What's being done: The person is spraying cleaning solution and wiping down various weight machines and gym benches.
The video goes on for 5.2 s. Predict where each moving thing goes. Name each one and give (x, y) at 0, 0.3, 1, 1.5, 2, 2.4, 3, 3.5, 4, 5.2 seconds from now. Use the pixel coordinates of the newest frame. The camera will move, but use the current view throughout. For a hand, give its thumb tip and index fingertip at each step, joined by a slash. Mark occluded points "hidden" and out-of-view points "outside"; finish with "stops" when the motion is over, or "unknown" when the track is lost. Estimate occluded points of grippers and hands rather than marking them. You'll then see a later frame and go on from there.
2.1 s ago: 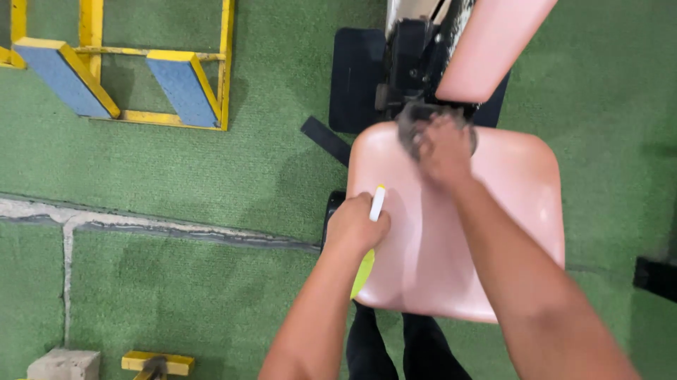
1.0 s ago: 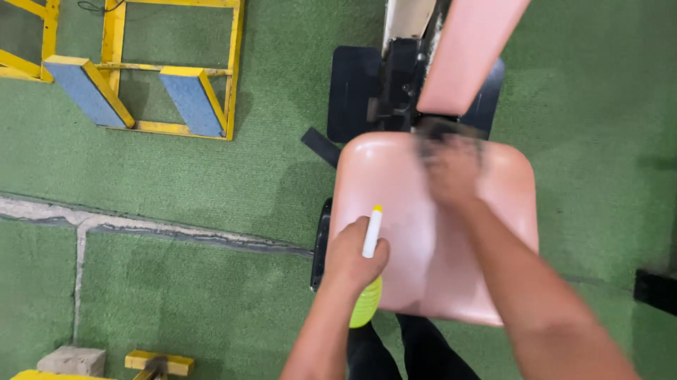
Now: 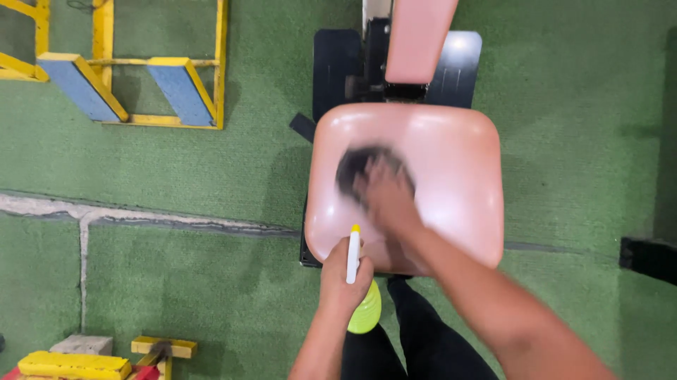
lime green spray bottle with white nozzle: (360, 283) (350, 280) (358, 279) (402, 278) (413, 272) (426, 276) (441, 257) (449, 249) (450, 261) (430, 292)
dark gray cleaning cloth: (373, 176) (362, 211) (409, 235) (463, 181) (444, 165) (474, 189) (454, 134) (472, 189) (467, 132) (477, 236)
left hand: (363, 257)/(358, 243) (356, 253)/(352, 245) (373, 255)/(372, 243) (423, 260)/(420, 250) (431, 248)/(428, 240) (446, 249)/(437, 242) (455, 228)/(444, 224) (464, 222)/(455, 217) (467, 234)/(460, 231) (457, 270)/(447, 261)
right hand: (371, 198)/(360, 179) (362, 240)/(347, 216) (405, 264)/(393, 240) (444, 205)/(450, 176) (424, 188)/(426, 161) (464, 209)/(463, 183) (444, 149)/(443, 129) (462, 220)/(463, 189) (463, 132)/(471, 129) (450, 261)/(459, 232)

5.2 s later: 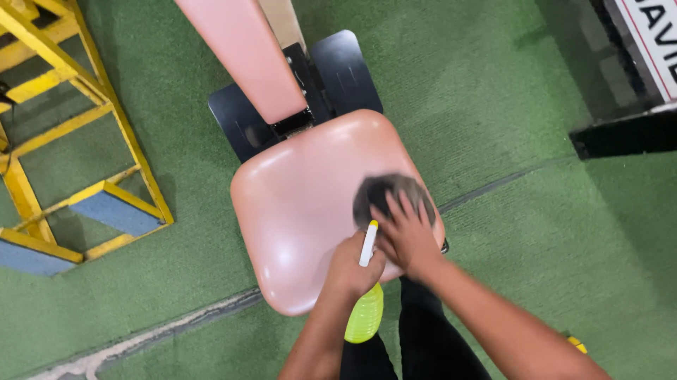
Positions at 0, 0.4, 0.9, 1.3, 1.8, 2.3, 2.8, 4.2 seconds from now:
lime green spray bottle with white nozzle: (365, 284) (342, 273) (299, 292) (297, 306) (278, 353) (289, 370) outside outside
dark gray cleaning cloth: (392, 205) (352, 149) (259, 167) (374, 139) (285, 212) (340, 243) (357, 275) (231, 250)
left hand: (378, 250)/(370, 245) (347, 242)/(343, 234) (301, 259)/(299, 256) (303, 278)/(299, 267) (285, 323)/(281, 313) (296, 339)/(292, 327) (333, 352)/(325, 342) (227, 368)/(223, 358)
right hand: (381, 241)/(374, 210) (345, 176)/(338, 151) (255, 194)/(245, 176) (366, 158)/(367, 136) (287, 243)/(273, 223) (331, 273)/(324, 248) (381, 298)/(350, 298) (225, 282)/(219, 267)

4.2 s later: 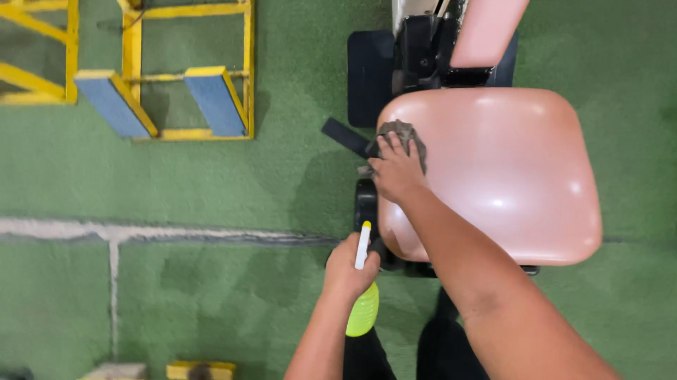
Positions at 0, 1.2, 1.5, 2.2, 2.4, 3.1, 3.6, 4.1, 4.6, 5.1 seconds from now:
lime green spray bottle with white nozzle: (361, 282) (376, 230) (417, 255) (436, 241) (437, 213) (417, 90) (415, 134) (400, 164) (393, 160) (432, 40)
dark gray cleaning cloth: (398, 148) (479, 105) (490, 196) (474, 175) (449, 176) (465, 100) (502, 170) (519, 207) (466, 194) (504, 92)
left hand: (371, 253)/(364, 245) (398, 208)/(391, 201) (440, 231)/(428, 227) (456, 214)/(446, 205) (463, 192)/(452, 183) (443, 78)/(451, 66) (441, 129)/(441, 127) (427, 164)/(427, 162) (419, 162)/(421, 159) (458, 41)/(462, 39)
right hand: (377, 177)/(372, 161) (460, 117)/(469, 98) (475, 221)/(479, 195) (460, 204)/(460, 176) (437, 209)/(434, 185) (443, 118)/(451, 100) (472, 178)/(493, 161) (489, 205)/(518, 199) (430, 201)/(458, 180) (501, 97)/(510, 95)

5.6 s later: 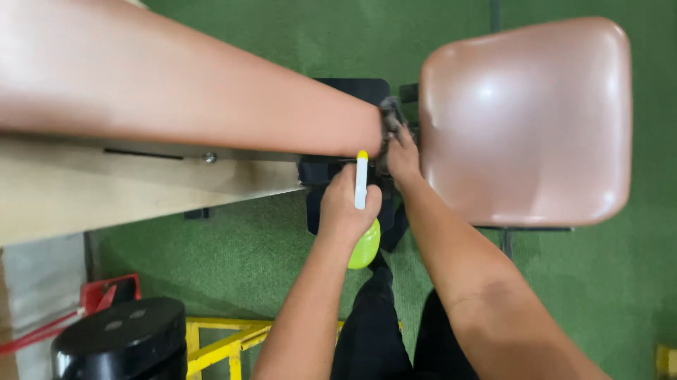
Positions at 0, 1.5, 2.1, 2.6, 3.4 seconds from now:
lime green spray bottle with white nozzle: (362, 214) (389, 168) (355, 180) (318, 173) (299, 190)
dark gray cleaning cloth: (392, 121) (335, 76) (367, 101) (348, 80) (376, 120)
left hand: (368, 187)/(361, 178) (374, 146)/(360, 141) (346, 146)/(332, 137) (333, 114)/(313, 129) (323, 139)/(306, 146)
right hand: (390, 137)/(390, 122) (343, 111)/(331, 76) (359, 118)/(358, 96) (344, 111)/(346, 86) (369, 133)/(380, 119)

